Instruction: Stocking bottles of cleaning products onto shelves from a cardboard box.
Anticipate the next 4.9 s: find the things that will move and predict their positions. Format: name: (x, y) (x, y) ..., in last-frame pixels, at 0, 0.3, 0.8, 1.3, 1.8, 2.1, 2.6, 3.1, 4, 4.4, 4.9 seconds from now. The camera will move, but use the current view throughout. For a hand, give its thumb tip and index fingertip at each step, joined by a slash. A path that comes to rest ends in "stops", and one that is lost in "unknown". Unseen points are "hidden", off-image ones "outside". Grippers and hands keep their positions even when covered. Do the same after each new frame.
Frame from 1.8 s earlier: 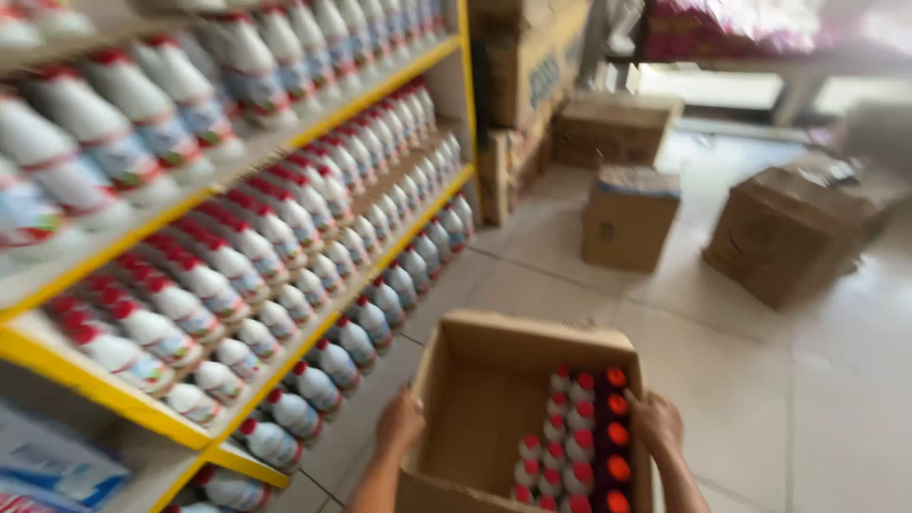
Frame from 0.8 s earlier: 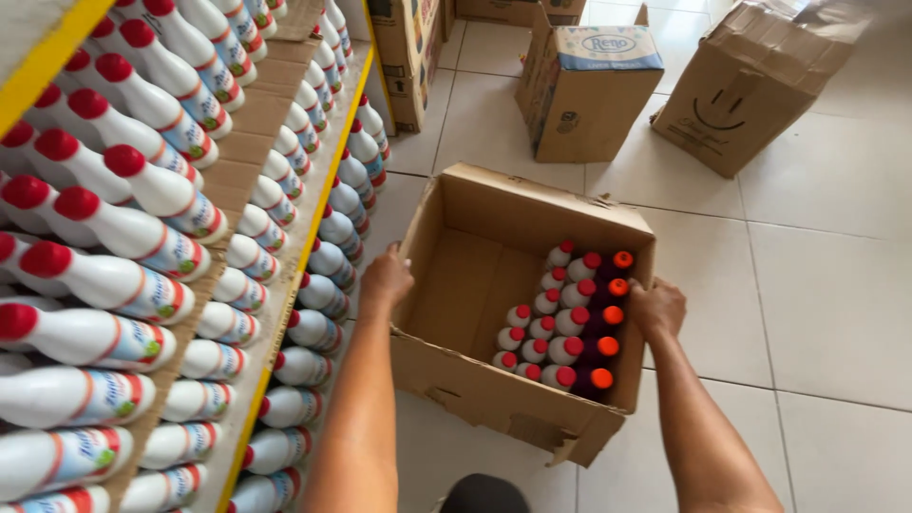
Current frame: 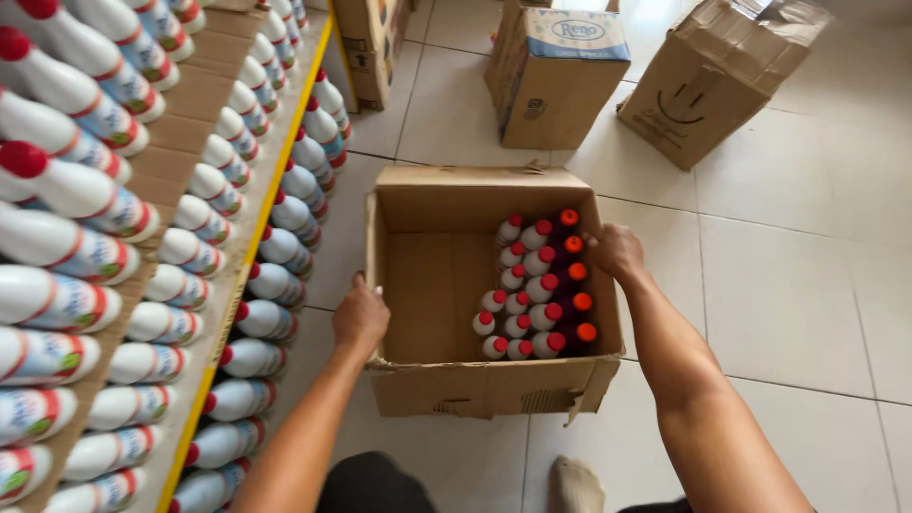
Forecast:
open cardboard box of bottles: (487, 288) (503, 264) (513, 245) (513, 250) (524, 231) (523, 209) (513, 198) (505, 202) (521, 191) stops
small white red-capped bleach bottle: (484, 322) (522, 289) (531, 275) (529, 283) (526, 261) (525, 246) (520, 227) (524, 233) (532, 200) (510, 196) (455, 160)
small white red-capped bleach bottle: (493, 301) (514, 269) (520, 260) (517, 265) (518, 243) (523, 227) (518, 213) (511, 217) stops
small white red-capped bleach bottle: (509, 228) (510, 202) (501, 197) (499, 200) (517, 183) (531, 169) (529, 159) (524, 169) stops
small white red-capped bleach bottle: (494, 346) (531, 307) (547, 290) (543, 299) (536, 279) (531, 261) (527, 240) (519, 240) stops
small white red-capped bleach bottle: (513, 254) (519, 226) (513, 219) (511, 221) (525, 205) (534, 191) (530, 182) (525, 191) stops
left hand: (377, 287)/(361, 276) (409, 292)/(389, 283) (416, 305)/(395, 302) (411, 305)/(388, 302) (418, 256)/(397, 251) (417, 226)/(400, 218) (412, 208)/(394, 197) (527, 247)/(516, 233) (509, 185)/(506, 174) (500, 205)/(497, 208) (463, 201)/(453, 189)
right hand: (585, 234)/(601, 238) (580, 193)/(596, 196) (562, 174)/(579, 176) (564, 170)/(579, 176) (590, 163)/(602, 175) (605, 159)/(615, 176) (598, 157)/(605, 175) (598, 153)/(604, 170) (532, 210)/(509, 218) (526, 216)/(504, 216) (475, 192)/(460, 183)

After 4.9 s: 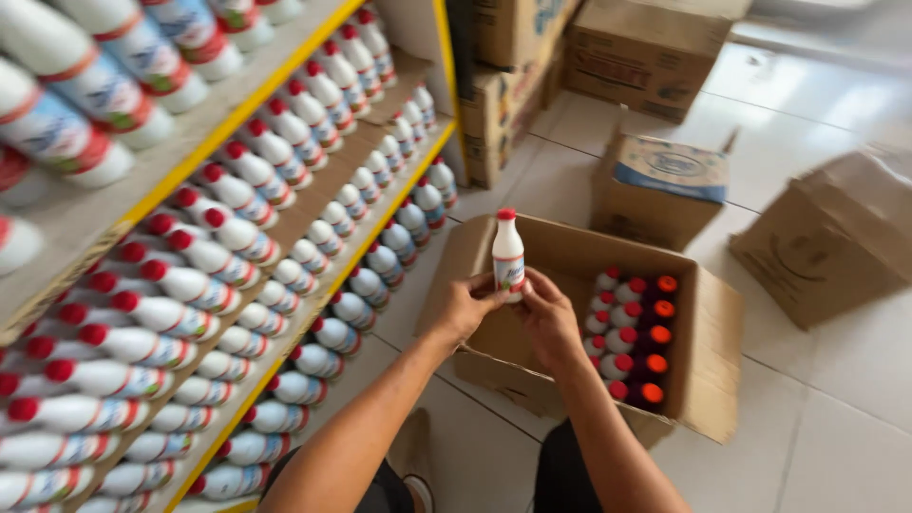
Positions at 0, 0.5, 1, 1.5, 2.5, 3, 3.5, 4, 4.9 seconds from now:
small white red-capped bleach bottle: (507, 256) (246, 169) (235, 166) (262, 167) (263, 167) (294, 185) stops
small white red-capped bleach bottle: (565, 316) (565, 316) (565, 316) (565, 316) (565, 316) (565, 316) (565, 316) (552, 303) (589, 222)
left hand: (508, 293)/(506, 276) (325, 228)/(312, 212) (299, 237)/(275, 215) (309, 242)/(287, 221) (309, 245)/(294, 223) (381, 240)/(365, 209) (495, 260)/(504, 244) (532, 311)/(543, 302) (564, 254)/(580, 230)
right hand: (528, 284)/(518, 270) (335, 225)/(331, 194) (296, 223)/(279, 197) (297, 226)/(283, 209) (294, 227)/(285, 215) (368, 218)/(360, 206) (518, 259)/(513, 248) (555, 312)/(557, 311) (585, 245)/(592, 235)

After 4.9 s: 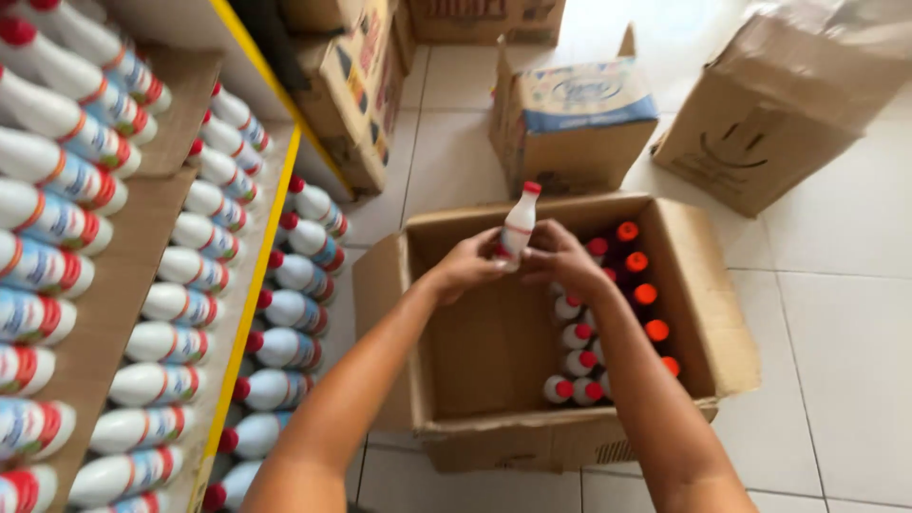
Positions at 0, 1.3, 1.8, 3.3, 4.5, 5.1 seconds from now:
small white red-capped bleach bottle: (519, 228) (337, 245) (96, 378) (26, 420) hidden hidden
small white red-capped bleach bottle: (541, 266) (541, 266) (541, 266) hidden (577, 218) (569, 220)
left hand: (504, 266)/(510, 231) (361, 267)/(321, 231) (248, 374)/(176, 358) (260, 386)/(196, 355) (520, 247)/(520, 237) (550, 245)/(538, 215)
right hand: (524, 251)/(525, 234) (363, 239)/(351, 210) (219, 349)/(196, 321) (191, 367)/(174, 348) (558, 218)/(558, 218) (563, 215)/(554, 200)

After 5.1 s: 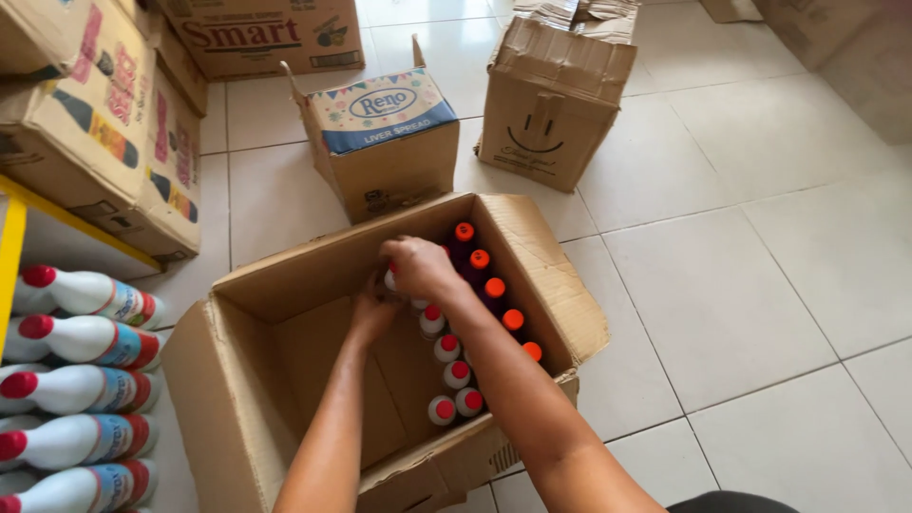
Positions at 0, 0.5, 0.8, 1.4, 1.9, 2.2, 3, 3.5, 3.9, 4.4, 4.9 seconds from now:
small white red-capped bleach bottle: (395, 278) (388, 253) (389, 258) (323, 236) (61, 360) outside outside outside outside outside outside
left hand: (403, 295)/(384, 266) (407, 277)/(397, 252) (413, 290)/(399, 249) (360, 269)/(334, 232) (176, 352)/(132, 340) (33, 458)/outside outside outside outside outside (226, 363)/(207, 318)
right hand: (398, 267)/(386, 253) (409, 244)/(410, 237) (413, 265)/(405, 255) (362, 249)/(350, 227) (165, 346)/(146, 307) (29, 437)/(2, 398) outside outside outside outside (189, 324)/(184, 318)

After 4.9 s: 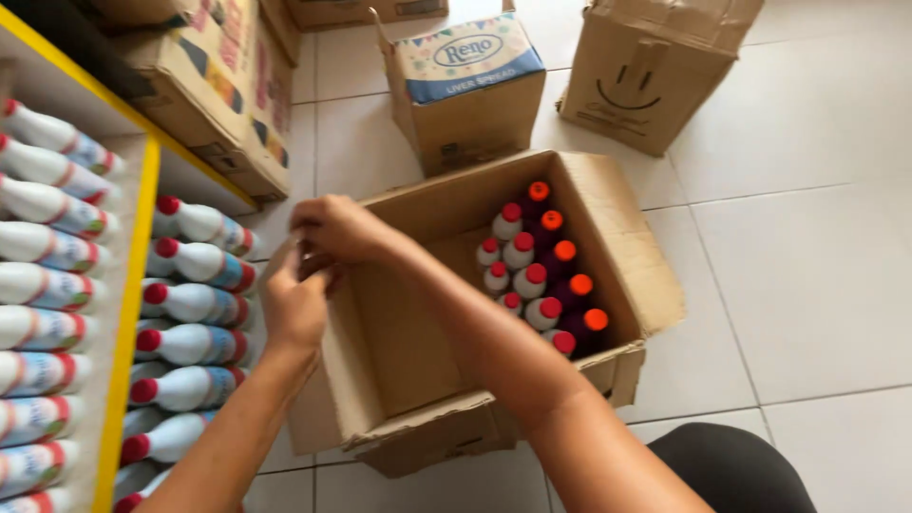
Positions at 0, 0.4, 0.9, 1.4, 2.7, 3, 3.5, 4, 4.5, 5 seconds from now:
small white red-capped bleach bottle: (503, 470) (503, 470) (451, 287) (464, 255) (457, 236) (287, 264) outside outside outside outside
left hand: (329, 266)/(313, 227) (476, 311)/(488, 302) (491, 327)/(496, 309) (456, 252)/(454, 241) (478, 240)/(459, 201) (351, 242)/(313, 203) (87, 371)/(58, 342) (36, 391)/(35, 371) (53, 394)/(67, 372) (64, 395)/(95, 358)
right hand: (298, 232)/(294, 227) (473, 261)/(463, 268) (467, 283)/(466, 281) (466, 283)/(450, 246) (482, 191)/(475, 192) (365, 227)/(357, 191) (114, 333)/(76, 303) (43, 372)/(3, 356) (41, 378)/(7, 360) (49, 372)/(25, 351)

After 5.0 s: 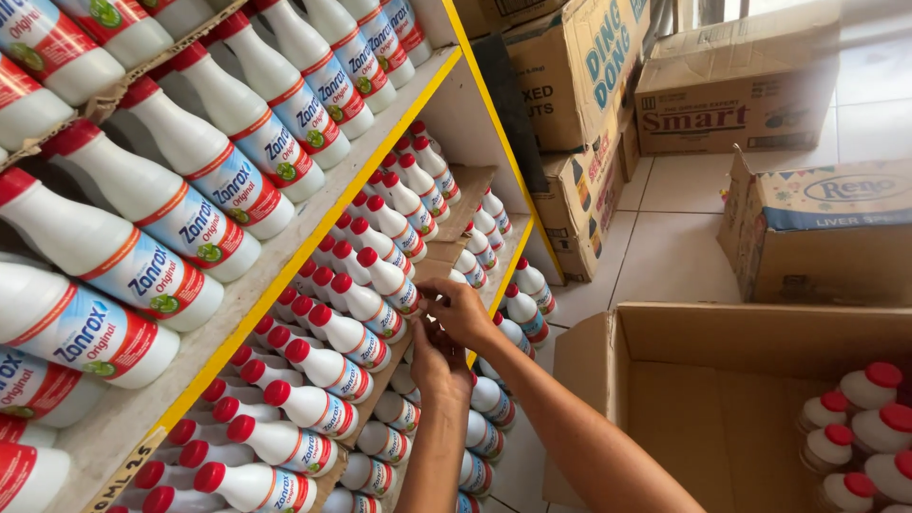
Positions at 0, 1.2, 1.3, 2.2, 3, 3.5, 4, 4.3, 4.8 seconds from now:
small white red-capped bleach bottle: (825, 410) (825, 410) (825, 410) (779, 343) (784, 326) (807, 285) (683, 172) (535, 207) (428, 234)
left hand: (414, 322)/(431, 308) (593, 260)/(615, 279) (644, 267)/(666, 292) (726, 360)/(741, 326) (767, 358)/(771, 335) (789, 329)/(790, 287) (645, 225)/(635, 212) (529, 246)/(522, 231) (453, 272)/(451, 256)
right hand: (421, 303)/(416, 288) (622, 292)/(607, 276) (677, 303)/(656, 289) (799, 336)/(776, 324) (789, 341)/(778, 329) (827, 303)/(798, 290) (680, 209)/(671, 184) (537, 235)/(527, 210) (452, 261)/(438, 241)

